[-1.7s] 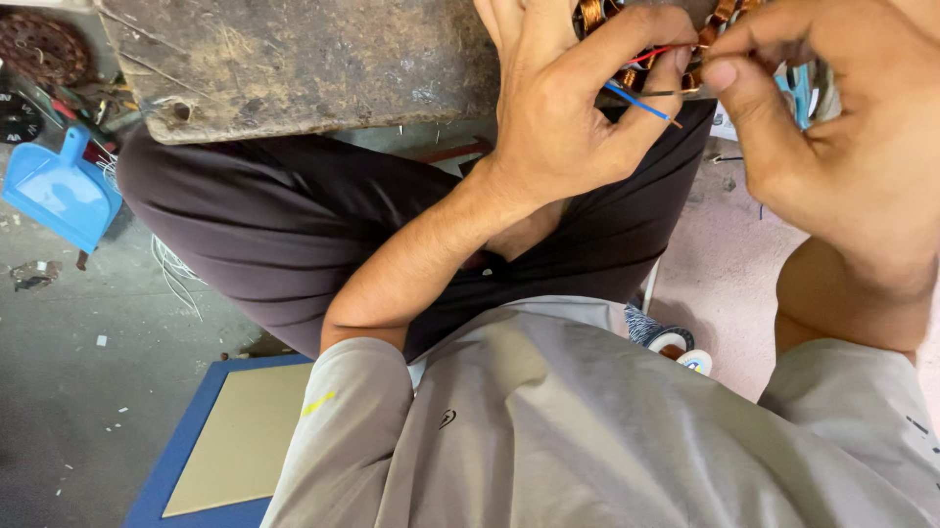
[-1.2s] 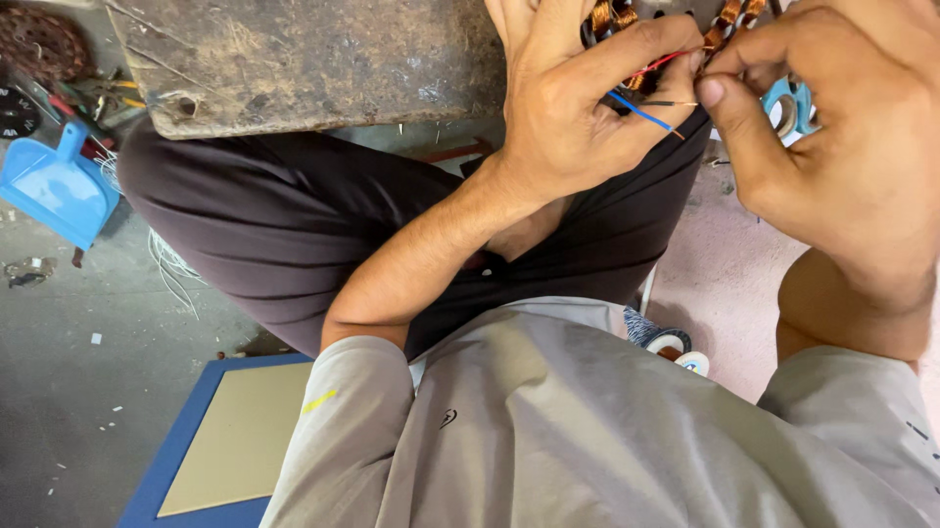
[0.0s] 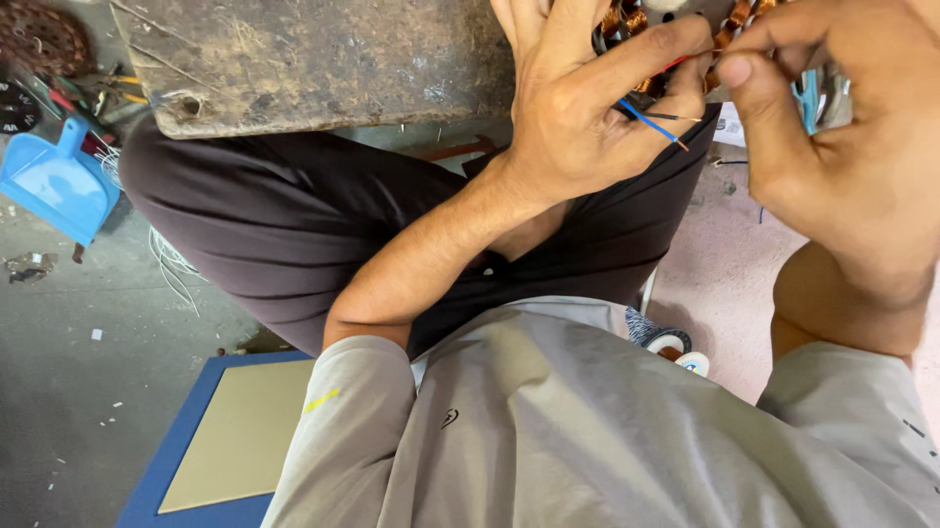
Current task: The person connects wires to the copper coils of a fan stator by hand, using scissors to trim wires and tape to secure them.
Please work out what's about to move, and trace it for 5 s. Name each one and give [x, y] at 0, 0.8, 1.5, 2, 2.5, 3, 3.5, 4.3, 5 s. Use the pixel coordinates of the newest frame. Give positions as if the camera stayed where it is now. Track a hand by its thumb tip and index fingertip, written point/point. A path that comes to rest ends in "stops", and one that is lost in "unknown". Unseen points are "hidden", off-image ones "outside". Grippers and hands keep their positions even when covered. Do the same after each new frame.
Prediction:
blue-handled scissors: [811, 97] [811, 97] [811, 97] [824, 50] [885, 128] [730, 219] [733, 209] [838, 85] [820, 100]
fan stator with copper coils: [676, 21] [677, 18] [683, 15] [694, 1] [738, 12] [760, 56] [758, 57] [726, 43] [693, 3]
red lead wire: [676, 62] [680, 66] [662, 91] [676, 67] [682, 73] [701, 73] [702, 76] [680, 69] [674, 74]
blue lead wire: [651, 123] [650, 125] [653, 130] [645, 130] [658, 129] [671, 127] [669, 130] [648, 129] [657, 130]
left hand: [695, 67]/[698, 25] [694, 73]/[701, 32] [694, 85]/[708, 41] [699, 68]/[707, 42] [731, 52]/[732, 41] [754, 51]/[757, 41] [755, 52]/[761, 42] [711, 64]/[712, 59] [691, 77]/[698, 52]
right hand: [759, 67]/[757, 63] [765, 39]/[764, 34] [753, 24]/[754, 23] [810, 123]/[845, 94] [803, 189]/[815, 151] [772, 286]/[681, 276] [801, 270]/[703, 275] [790, 148]/[833, 119] [737, 55]/[723, 60]

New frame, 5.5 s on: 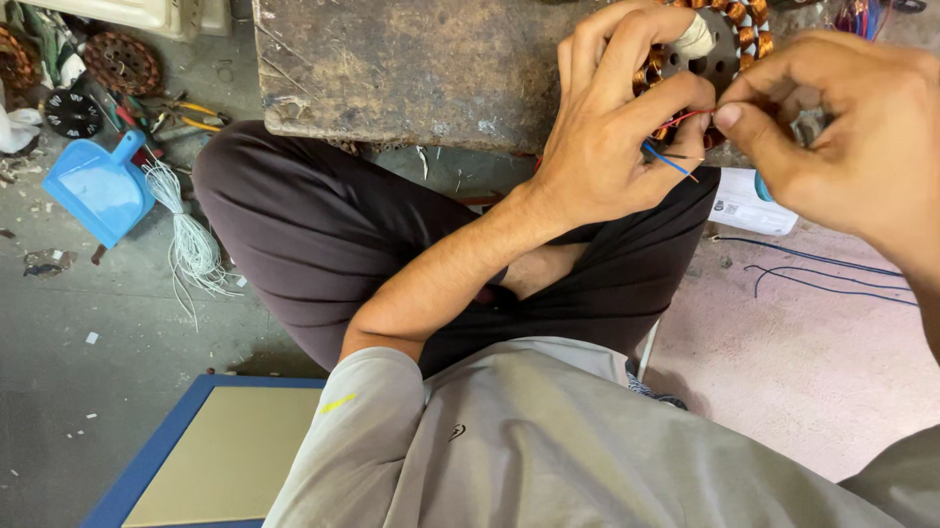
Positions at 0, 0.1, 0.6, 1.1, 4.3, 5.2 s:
red lead wire: [681, 117] [685, 118] [672, 119] [680, 122] [726, 75] [726, 75]
blue lead wire: [668, 161] [666, 162] [660, 161] [661, 171] hidden [754, 62]
left hand: [697, 132]/[700, 104] [696, 132]/[699, 105] [693, 129]/[697, 108] [692, 133]/[702, 108] [734, 90]/[782, 9] [708, 106]/[751, 60]
right hand: [728, 117]/[744, 103] [730, 104]/[750, 97] [712, 107]/[735, 103] [739, 123]/[737, 120] [868, 9]/[880, 35] [782, 109]/[787, 96]

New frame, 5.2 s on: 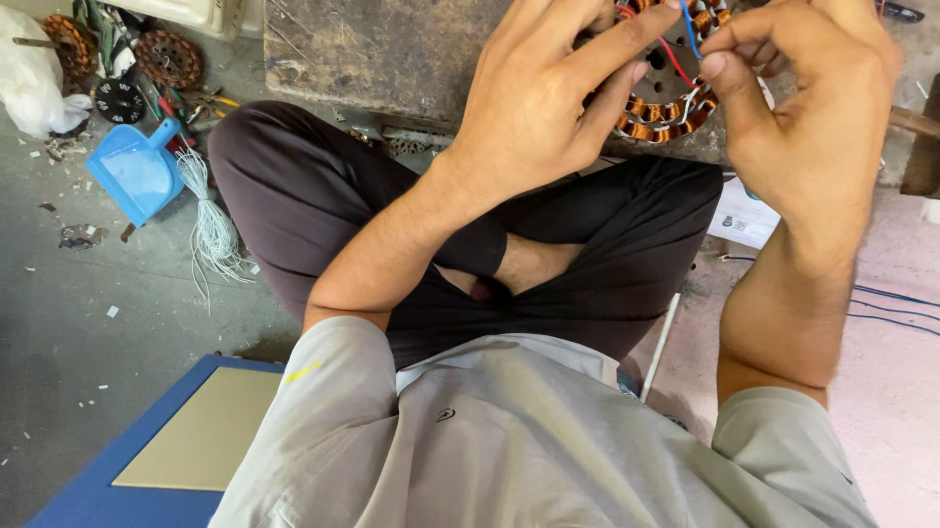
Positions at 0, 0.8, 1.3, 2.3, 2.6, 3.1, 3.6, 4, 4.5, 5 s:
fan stator with copper coils: [654, 62] [663, 73] [660, 73] [680, 51] [680, 51] [680, 51] [680, 51] [680, 51] [704, 59] [705, 64]
red lead wire: [674, 62] [670, 88] [672, 48] [707, 50] [718, 51] stops
blue lead wire: [690, 29] [658, 70] [668, 15] [665, 19] [676, 26] [679, 32] [682, 38] [685, 43] hidden hidden
left hand: [637, 69]/[665, 14] [648, 73]/[628, 62] [672, 80]/[673, 53] [647, 97]/[688, 65] [650, 38]/[657, 16] outside/[583, 20] unknown
right hand: [736, 87]/[737, 71] [706, 92]/[707, 73] [692, 83]/[687, 82] [738, 64]/[736, 64] [700, 130]/[726, 110] [622, 210]/[623, 207] [749, 155]/[760, 142] [760, 125]/[764, 106] [771, 132]/[777, 112] [775, 126]/[773, 107]

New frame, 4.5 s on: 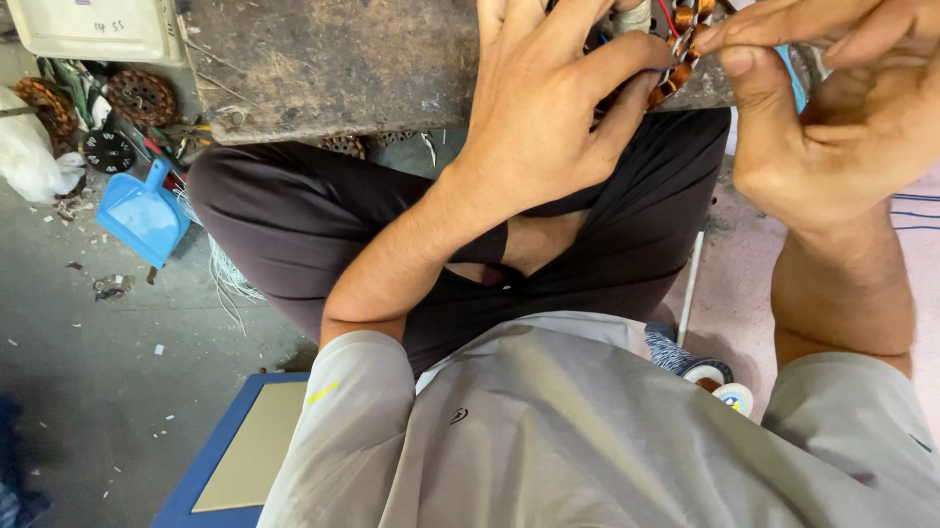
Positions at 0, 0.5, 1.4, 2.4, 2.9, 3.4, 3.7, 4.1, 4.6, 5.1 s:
fan stator with copper coils: [654, 32] [656, 39] [626, 61] [629, 64] [623, 68] stops
left hand: [646, 79]/[665, 51] [649, 77]/[655, 60] [655, 86]/[655, 55] [651, 89]/[644, 71] unknown
right hand: [756, 78]/[758, 56] [759, 71]/[753, 50] [697, 70]/[665, 68] [717, 113]/[694, 96] [756, 94]/[693, 70] [735, 103]/[729, 80] [731, 97]/[732, 89] [726, 75]/[726, 75] [711, 103]/[717, 95] [725, 95]/[721, 85]

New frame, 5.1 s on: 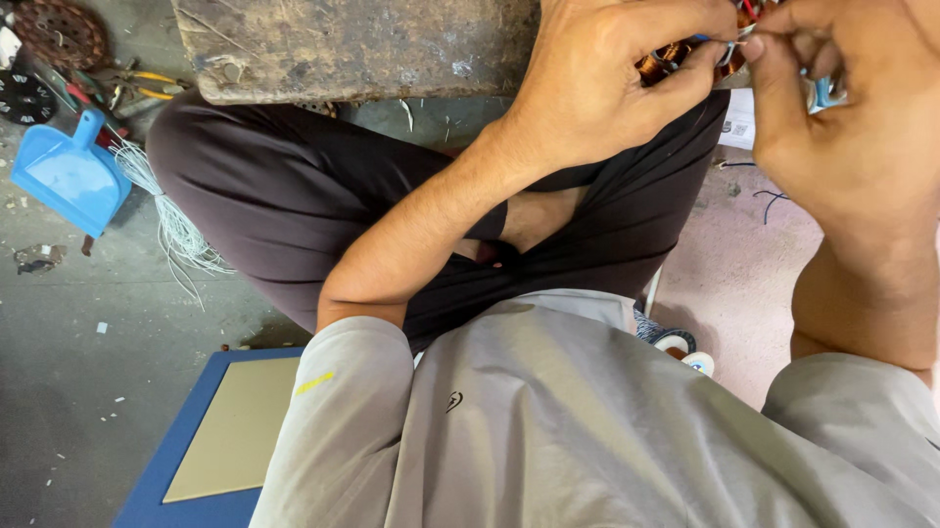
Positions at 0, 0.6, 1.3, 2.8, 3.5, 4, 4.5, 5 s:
right hand: [772, 73]/[771, 61] [768, 70]/[775, 62] [754, 82]/[763, 73] [774, 52]/[778, 48] [776, 94]/[776, 87] [772, 86]/[775, 77] [769, 91]/[771, 76] [770, 96]/[774, 88]

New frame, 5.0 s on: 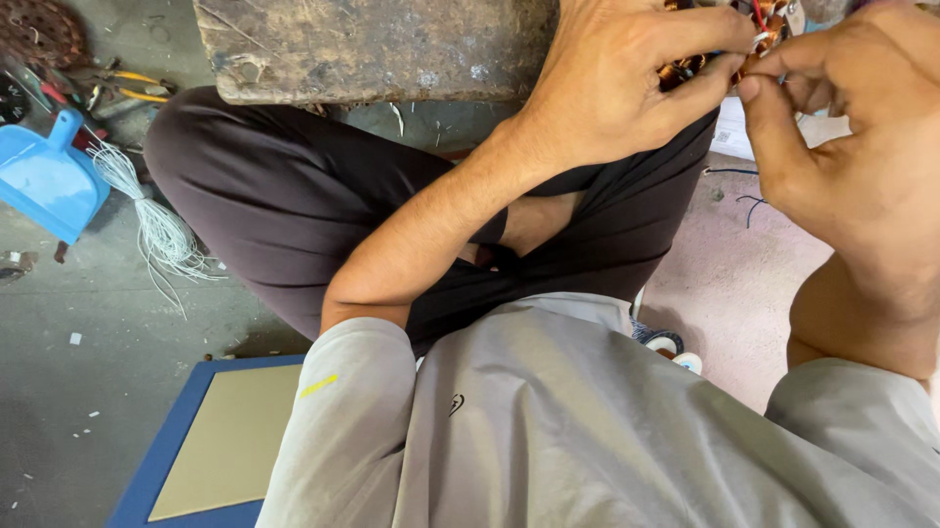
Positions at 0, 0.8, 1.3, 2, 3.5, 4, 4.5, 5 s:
blue-handled scissors: hidden hidden hidden [826, 57] [723, 185] [750, 185] [801, 70] hidden
fan stator with copper coils: [720, 29] [732, 25] [731, 17] [755, 11] hidden hidden [703, 61] [706, 14]
blue lead wire: hidden hidden hidden [738, 57] hidden hidden [680, 53] [678, 13]
left hand: [736, 63]/[743, 42] [740, 63]/[756, 37] [738, 68]/[751, 38] [754, 73]/[765, 48] unknown
right hand: [773, 99]/[777, 92] [776, 84]/[783, 76] [775, 86]/[777, 75] [841, 85]/[859, 61] [798, 248]/[710, 242] [820, 257]/[733, 237] [797, 106]/[817, 90] [752, 48]/[746, 51]

